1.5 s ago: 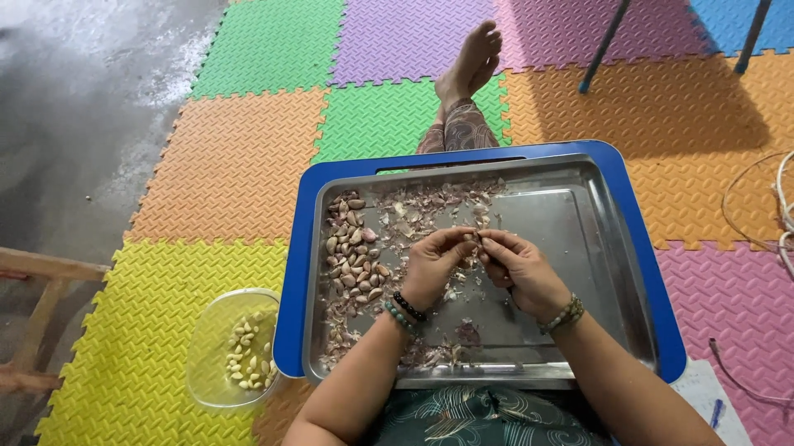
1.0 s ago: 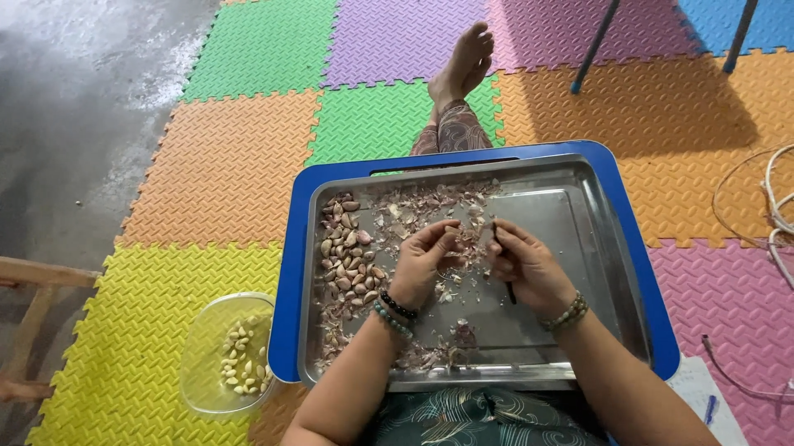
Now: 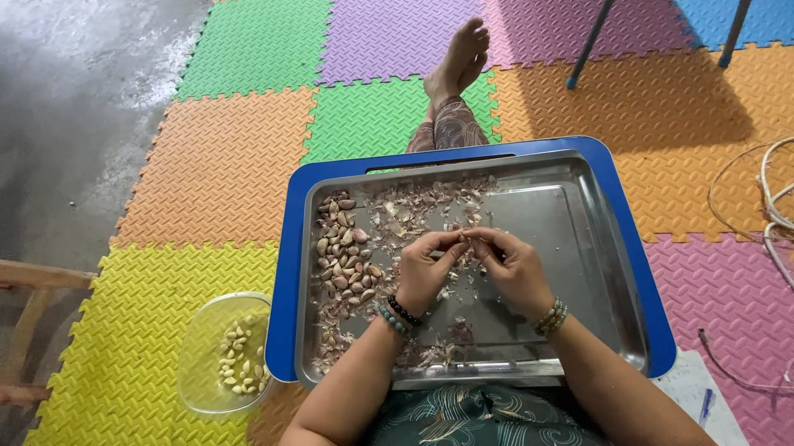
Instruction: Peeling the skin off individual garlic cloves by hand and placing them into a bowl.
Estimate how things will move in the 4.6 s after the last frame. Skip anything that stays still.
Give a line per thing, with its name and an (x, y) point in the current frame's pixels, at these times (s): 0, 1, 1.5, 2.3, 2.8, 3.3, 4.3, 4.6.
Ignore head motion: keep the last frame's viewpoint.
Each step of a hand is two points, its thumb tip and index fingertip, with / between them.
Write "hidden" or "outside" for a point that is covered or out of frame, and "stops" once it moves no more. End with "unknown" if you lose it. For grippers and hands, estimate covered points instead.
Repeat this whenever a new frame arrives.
right hand: (476, 245)/(467, 234) (476, 243)/(467, 232) (486, 231)/(476, 218) (477, 239)/(467, 230) (477, 243)/(471, 223) (479, 242)/(470, 230) stops

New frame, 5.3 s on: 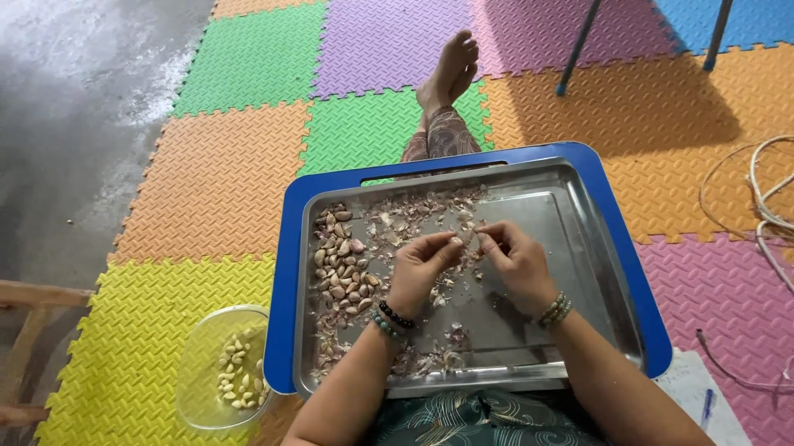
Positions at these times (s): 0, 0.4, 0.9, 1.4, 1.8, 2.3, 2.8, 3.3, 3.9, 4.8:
small black-handled knife: (502, 248) (489, 254) (489, 256) (497, 252) (488, 259) (487, 264) (496, 253) (493, 255) stops
right hand: (484, 238)/(477, 231) (470, 253)/(459, 233) (472, 256)/(461, 241) (477, 246)/(467, 232) (467, 253)/(457, 239) (466, 250)/(459, 241) (478, 240)/(470, 228) (466, 252)/(457, 237) stops

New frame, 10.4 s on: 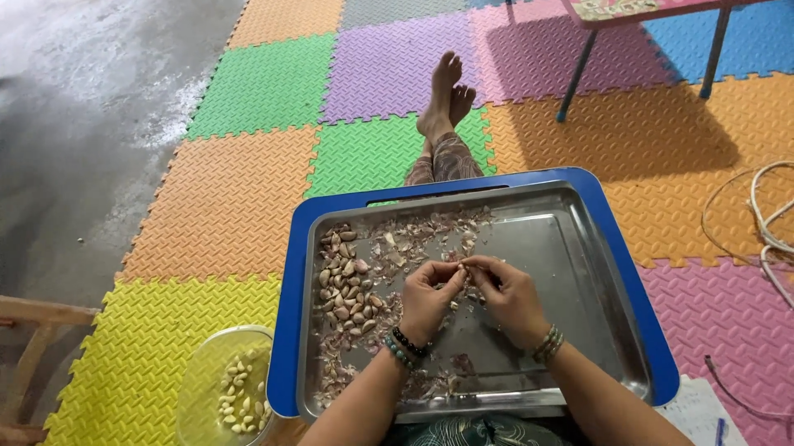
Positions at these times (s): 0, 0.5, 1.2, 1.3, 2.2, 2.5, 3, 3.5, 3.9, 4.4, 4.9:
left hand: (465, 273)/(458, 268) (460, 267)/(456, 259) (463, 271)/(457, 262) (465, 273)/(458, 262) (464, 269)/(456, 272) (466, 271)/(457, 271) (466, 271)/(459, 272) (459, 266)/(453, 264) (458, 267)/(452, 266) (462, 267)/(457, 267) (449, 263)/(453, 257)

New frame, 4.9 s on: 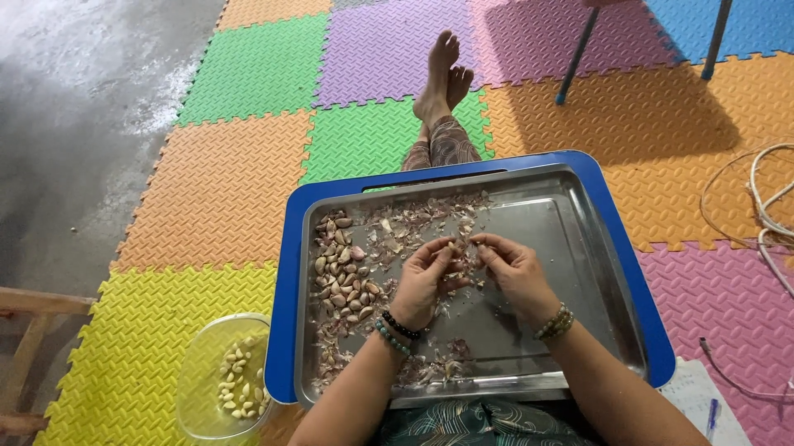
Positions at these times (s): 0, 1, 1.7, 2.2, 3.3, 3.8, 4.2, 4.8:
left hand: (449, 247)/(453, 241) (459, 250)/(455, 246) (461, 250)/(456, 246) (449, 245)/(450, 241) (455, 247)/(454, 251) (458, 249)/(452, 245) (458, 251)/(451, 246) (463, 255)/(458, 245)
right hand: (482, 246)/(474, 239) (474, 253)/(463, 245) (473, 251)/(464, 243) (472, 252)/(469, 243) (474, 256)/(463, 244) (472, 260)/(462, 241) (473, 255)/(464, 243) (480, 251)/(470, 240)

